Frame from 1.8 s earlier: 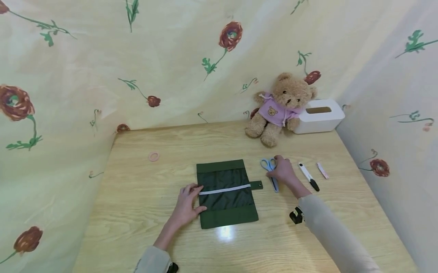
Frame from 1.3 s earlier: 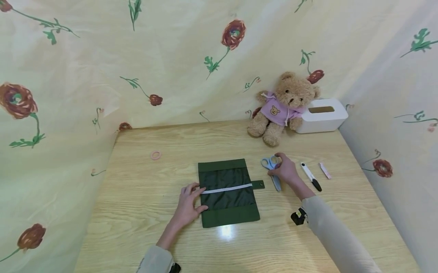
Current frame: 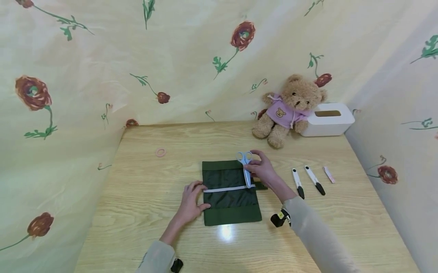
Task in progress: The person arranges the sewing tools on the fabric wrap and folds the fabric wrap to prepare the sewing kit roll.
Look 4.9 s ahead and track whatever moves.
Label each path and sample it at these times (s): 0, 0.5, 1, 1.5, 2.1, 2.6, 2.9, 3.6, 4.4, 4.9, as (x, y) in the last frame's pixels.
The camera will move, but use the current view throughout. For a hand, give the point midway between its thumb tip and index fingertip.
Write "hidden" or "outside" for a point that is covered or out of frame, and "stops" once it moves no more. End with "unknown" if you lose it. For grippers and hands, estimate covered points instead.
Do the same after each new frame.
light blue scissors: (246, 167) (229, 166) (219, 167) (212, 167) (209, 170) (209, 174) (210, 177) (210, 183) (209, 186) (210, 188)
right hand: (255, 158) (239, 157) (229, 158) (221, 159) (218, 161) (217, 164) (218, 167) (218, 173) (218, 177) (219, 178)

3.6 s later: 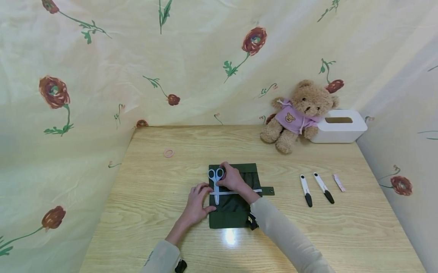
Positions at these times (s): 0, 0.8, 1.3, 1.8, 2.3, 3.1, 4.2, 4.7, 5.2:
right hand: (225, 175) (225, 179) (225, 181) (225, 182) (226, 182) (277, 169) (312, 182) (309, 182) (304, 180)

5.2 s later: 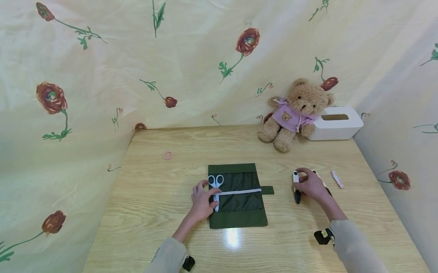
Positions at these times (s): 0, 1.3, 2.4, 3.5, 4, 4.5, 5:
white thread snips with black cap: (297, 187) (235, 176) (226, 182) (227, 190) stops
right hand: (302, 178) (241, 167) (231, 174) (232, 180) (233, 183) (233, 184) (255, 175)

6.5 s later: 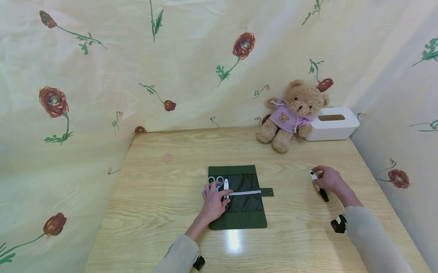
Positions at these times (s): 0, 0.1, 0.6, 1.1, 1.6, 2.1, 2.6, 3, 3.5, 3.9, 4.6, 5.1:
white thread snips with black cap: (319, 186) (318, 186) (317, 186) (310, 185) (284, 178) (254, 177) (238, 174) (235, 178) (235, 184) (234, 188) (235, 193) (235, 194)
right hand: (322, 176) (321, 176) (320, 177) (315, 174) (291, 167) (261, 165) (245, 163) (241, 168) (241, 174) (240, 177) (240, 183) (249, 175)

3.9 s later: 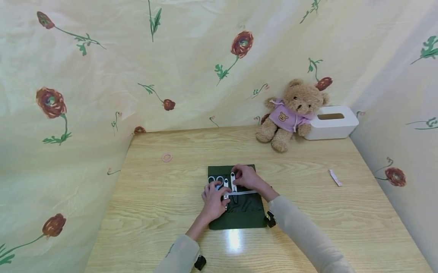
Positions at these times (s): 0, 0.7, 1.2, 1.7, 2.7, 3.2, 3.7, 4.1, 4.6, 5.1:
small pink seam ripper: (335, 177) (335, 177) (335, 177) (334, 178) (331, 179) (299, 176) (264, 176) (247, 178) (241, 183) (242, 184)
left hand: (238, 196) (237, 196) (238, 196) (237, 196) (247, 194) stops
right hand: (240, 177) (240, 183) (249, 175) (330, 162) (334, 172) (305, 169) (271, 169) (253, 172) (247, 178) (247, 178)

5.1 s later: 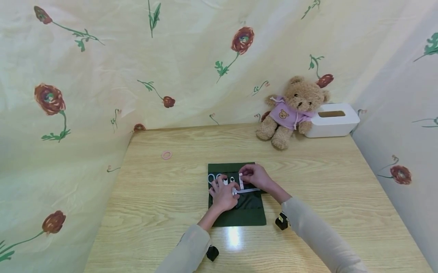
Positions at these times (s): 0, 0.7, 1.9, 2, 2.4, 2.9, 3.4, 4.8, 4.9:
light blue scissors: (215, 184) (215, 184) (215, 184) (215, 184) (215, 184) (215, 184) (215, 184) (234, 207) (235, 207)
white thread snips with black cap: (226, 183) (226, 183) (226, 183) (226, 183) (226, 183) (226, 183) hidden (244, 200) (244, 200)
white thread snips with black cap: (234, 192) (234, 192) (234, 192) (234, 192) (234, 192) (234, 192) (234, 192) (244, 189) (244, 189)
small pink seam ripper: (242, 182) (241, 184) (242, 189) (243, 190) (243, 192) (243, 193) (243, 193) (245, 181) (244, 180)
dark green fabric wrap: (235, 193) (235, 193) (235, 193) (235, 193) (235, 193) (235, 193) (235, 195) (245, 192) (244, 191)
left hand: (246, 194) (245, 192) (245, 193) (245, 192) (245, 192) (244, 188) (242, 179) (230, 192) (229, 194)
right hand: (247, 176) (247, 178) (248, 183) (248, 184) (249, 187) (252, 187) (255, 214) (269, 188) (269, 187)

